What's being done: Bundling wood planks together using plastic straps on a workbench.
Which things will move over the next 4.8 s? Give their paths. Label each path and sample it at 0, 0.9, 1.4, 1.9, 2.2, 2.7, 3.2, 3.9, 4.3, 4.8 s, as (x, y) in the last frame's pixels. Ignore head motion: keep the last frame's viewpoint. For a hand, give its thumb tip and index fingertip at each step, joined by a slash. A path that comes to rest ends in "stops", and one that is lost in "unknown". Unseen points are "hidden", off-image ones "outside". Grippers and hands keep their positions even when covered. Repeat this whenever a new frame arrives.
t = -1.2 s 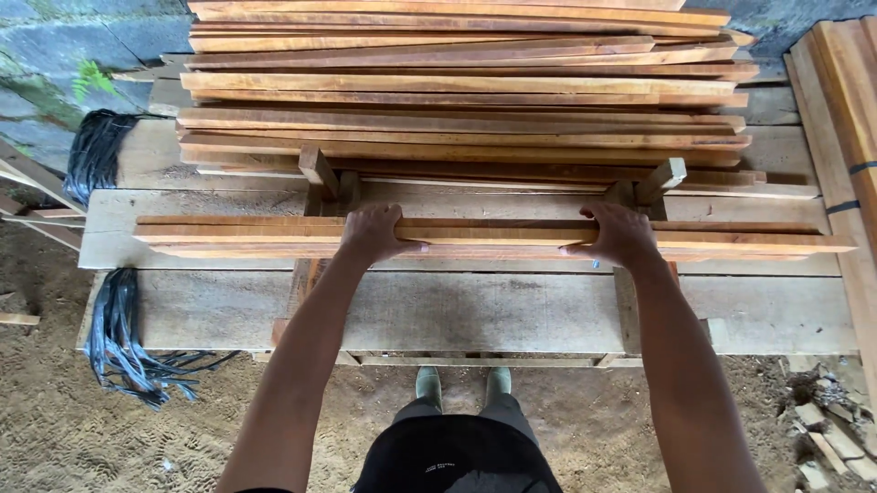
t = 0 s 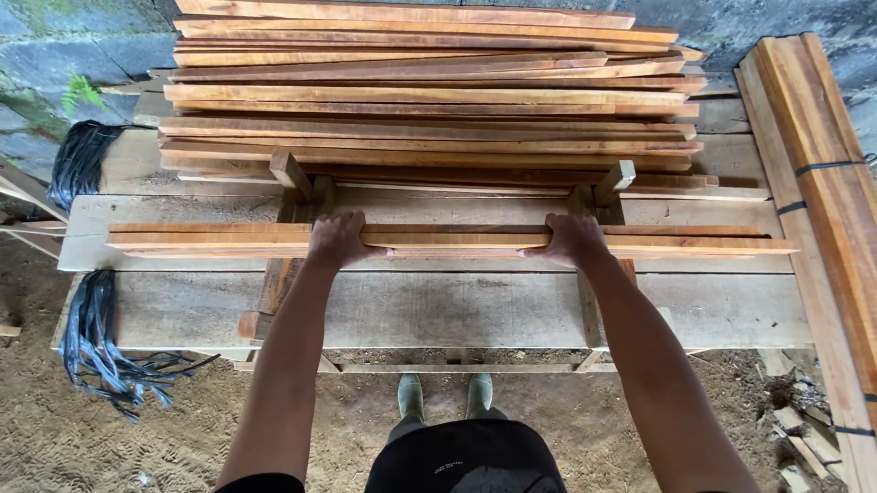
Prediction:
strapped bundle of wood planks: (452, 241) (464, 240) (459, 238) (458, 238) (458, 242) (470, 249) (471, 246) (472, 244) (469, 245) (464, 246)
left hand: (387, 255)/(358, 228) (444, 256)/(429, 222) (447, 254)/(431, 221) (442, 252)/(424, 223) (478, 257)/(456, 222) (611, 253)/(589, 229) stops
right hand: (525, 257)/(551, 236) (478, 254)/(499, 226) (531, 253)/(536, 223) (662, 256)/(671, 230) (661, 257)/(673, 232) (689, 262)/(681, 228) (716, 258)/(717, 237) (714, 264)/(715, 223) (711, 262)/(711, 228) (619, 258)/(630, 229)

